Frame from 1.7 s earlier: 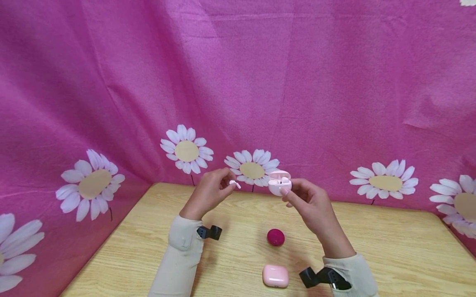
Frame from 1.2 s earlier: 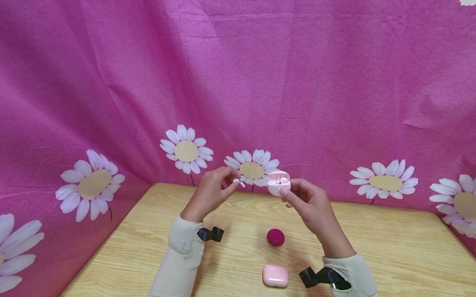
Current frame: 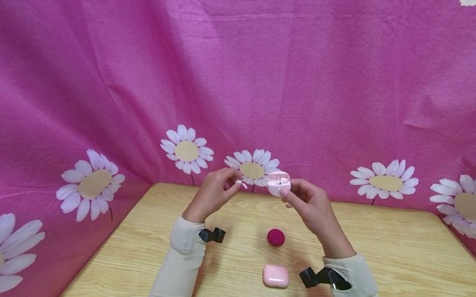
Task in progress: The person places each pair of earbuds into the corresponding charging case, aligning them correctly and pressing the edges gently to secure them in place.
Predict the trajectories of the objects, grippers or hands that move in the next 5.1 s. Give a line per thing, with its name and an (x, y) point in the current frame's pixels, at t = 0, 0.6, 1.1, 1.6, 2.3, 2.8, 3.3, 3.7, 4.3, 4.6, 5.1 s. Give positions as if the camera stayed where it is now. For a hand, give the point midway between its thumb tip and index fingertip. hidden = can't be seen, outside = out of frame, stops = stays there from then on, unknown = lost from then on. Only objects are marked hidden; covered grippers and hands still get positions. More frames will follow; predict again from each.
light pink earbud: (242, 183) (246, 178) (249, 177) (255, 181) (260, 184) (261, 184) (262, 185) (262, 186) stops
left hand: (245, 181) (248, 176) (250, 175) (255, 180) (260, 182) (262, 183) (263, 184) stops
right hand: (283, 187) (281, 188) (279, 190) (277, 191) stops

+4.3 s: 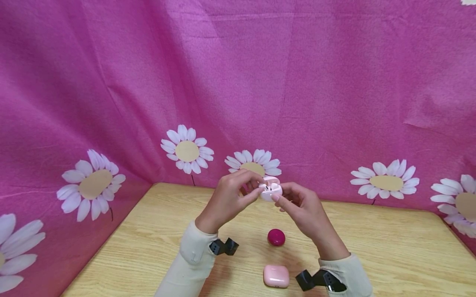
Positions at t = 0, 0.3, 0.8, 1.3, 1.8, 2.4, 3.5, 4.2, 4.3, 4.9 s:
light pink earbud: (263, 186) (264, 186) (265, 187) (266, 187) (267, 186) (269, 183) (271, 180) (271, 179) (270, 179) hidden
right hand: (274, 192) (275, 191) (275, 191) (275, 191) (276, 190) (278, 188) (281, 185) stops

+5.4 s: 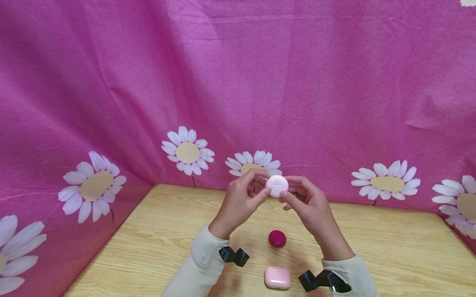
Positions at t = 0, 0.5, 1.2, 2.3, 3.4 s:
light pink round charging case: (277, 186) (276, 186) (276, 182) (280, 193) (278, 208)
left hand: (272, 182) (271, 181) (270, 181) (273, 189) (272, 203)
right hand: (283, 185) (285, 184) (286, 184) (289, 191) (284, 204)

